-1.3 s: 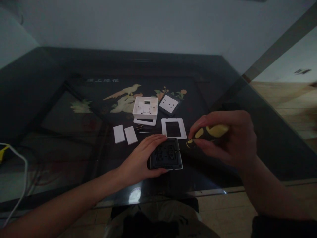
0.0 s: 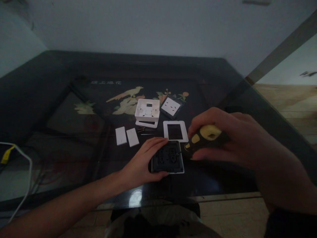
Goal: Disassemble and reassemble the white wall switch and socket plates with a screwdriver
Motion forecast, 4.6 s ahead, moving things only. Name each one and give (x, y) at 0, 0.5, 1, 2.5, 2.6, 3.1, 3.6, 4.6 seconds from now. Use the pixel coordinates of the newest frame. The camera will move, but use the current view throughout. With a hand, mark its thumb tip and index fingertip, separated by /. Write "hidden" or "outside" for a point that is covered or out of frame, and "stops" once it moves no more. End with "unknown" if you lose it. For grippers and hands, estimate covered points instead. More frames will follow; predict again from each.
yellow and black screwdriver: (199, 139) (200, 149) (191, 153) hidden (199, 148) (196, 147) (193, 152) (196, 147)
right hand: (190, 154)/(186, 138) (192, 157)/(194, 148) (200, 160)/(198, 168) unknown

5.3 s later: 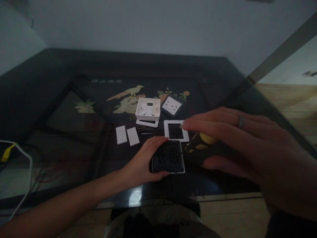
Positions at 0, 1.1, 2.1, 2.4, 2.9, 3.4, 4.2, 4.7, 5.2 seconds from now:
yellow and black screwdriver: (199, 142) (200, 143) (198, 148) (201, 145) (207, 139) (172, 127) (164, 132) (165, 135) (168, 136)
small metal screw: hidden hidden hidden hidden hidden hidden hidden (145, 127) (160, 155)
left hand: (167, 173)/(170, 140) (166, 173)/(170, 142) (167, 172)/(171, 142) (167, 173)/(171, 142) (167, 173)/(171, 143) (161, 161)/(168, 148) (142, 131)/(143, 130) (143, 129)/(144, 126) (158, 155)/(159, 153)
right hand: (200, 150)/(185, 134) (194, 158)/(188, 139) (206, 147)/(183, 142) (188, 154)/(198, 147) (204, 142)/(204, 138) (181, 122)/(181, 120) (171, 131)/(167, 129) (171, 134)/(166, 129) (174, 137)/(168, 132)

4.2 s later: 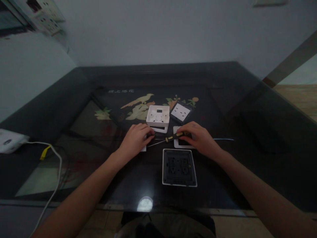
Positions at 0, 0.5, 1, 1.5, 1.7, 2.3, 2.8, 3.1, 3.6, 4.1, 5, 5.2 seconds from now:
small metal screw: hidden (155, 133) (170, 160) (169, 161) (170, 162) (171, 165) (170, 165) (170, 165) (170, 166) (169, 165) (167, 163) (166, 163)
left hand: (152, 137)/(153, 136) (153, 135)/(154, 132) (168, 161)/(169, 159) (166, 161)/(169, 160) (167, 161)/(169, 161) (168, 164)/(171, 165) (168, 164)/(169, 165) (169, 163)/(168, 166) (169, 164)/(168, 166) (167, 164)/(168, 166) (166, 161)/(167, 161) (167, 162)/(168, 161)
right hand: (181, 137)/(176, 135) (181, 140)/(176, 135) (184, 143)/(178, 138) (177, 190)/(174, 154) (176, 186)/(173, 156) stops

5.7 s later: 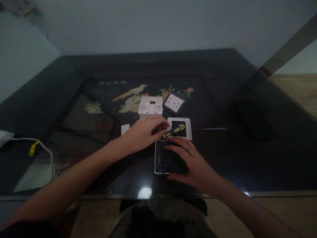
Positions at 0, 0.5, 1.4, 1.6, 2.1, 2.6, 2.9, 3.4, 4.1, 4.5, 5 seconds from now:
yellow and black screwdriver: (172, 132) (174, 122) (134, 125) (135, 126) (139, 132) (158, 136) (152, 132) (156, 141) (154, 144) (152, 146) (155, 145)
left hand: (166, 133)/(169, 129) (173, 124)/(179, 114) (131, 123)/(121, 103) (132, 123)/(122, 102) (145, 142)/(132, 115) (170, 150)/(165, 130) (160, 146)/(163, 128) (155, 149)/(174, 135) (165, 155)/(173, 145) (166, 158)/(170, 144) (164, 146)/(172, 137)

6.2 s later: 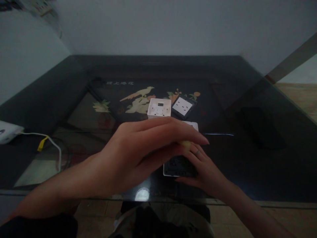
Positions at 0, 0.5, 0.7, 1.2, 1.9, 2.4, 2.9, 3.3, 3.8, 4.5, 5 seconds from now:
yellow and black screwdriver: (184, 145) (178, 136) (170, 139) (169, 151) (177, 137) (174, 133) (180, 135) (175, 144) (170, 137) (185, 141) (181, 136)
left hand: (186, 152)/(205, 146) (184, 136)/(202, 133) (192, 144)/(192, 134) (196, 160)/(192, 149) (189, 147)/(199, 138) (187, 142)/(194, 131) (188, 146)/(199, 135) (195, 155)/(199, 146) (189, 146)/(191, 140) (187, 146)/(205, 140) (183, 143)/(198, 130)
right hand: (178, 176)/(173, 151) (177, 175)/(174, 150) (177, 176)/(174, 150) (177, 176)/(173, 151) (177, 176)/(173, 150) (177, 175)/(173, 151) (177, 176)/(173, 149) (177, 177)/(174, 147) (177, 186)/(175, 144) (176, 180)/(175, 144) (176, 178)/(174, 145)

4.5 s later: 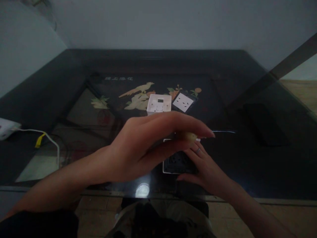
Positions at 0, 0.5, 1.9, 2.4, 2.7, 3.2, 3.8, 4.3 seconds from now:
yellow and black screwdriver: (186, 138) (182, 132) (153, 124) (161, 129) (162, 131) (156, 138) stops
white rectangular switch rocker cover: (141, 130) (141, 130) (141, 130) (141, 130) (141, 130) (141, 130) (142, 134) (184, 125)
left hand: (189, 143)/(209, 137) (184, 141)/(201, 127) (148, 132)/(148, 129) (156, 144)/(160, 141) (157, 146)/(162, 142) (138, 121)/(143, 118) (135, 117)/(141, 112) (150, 133)/(157, 130)
right hand: (176, 177)/(175, 142) (175, 175)/(174, 142) (175, 175)/(173, 143) (177, 176)/(172, 144) (184, 167)/(179, 142) (156, 137)/(149, 126) (143, 142)/(137, 130) (183, 132)/(175, 118)

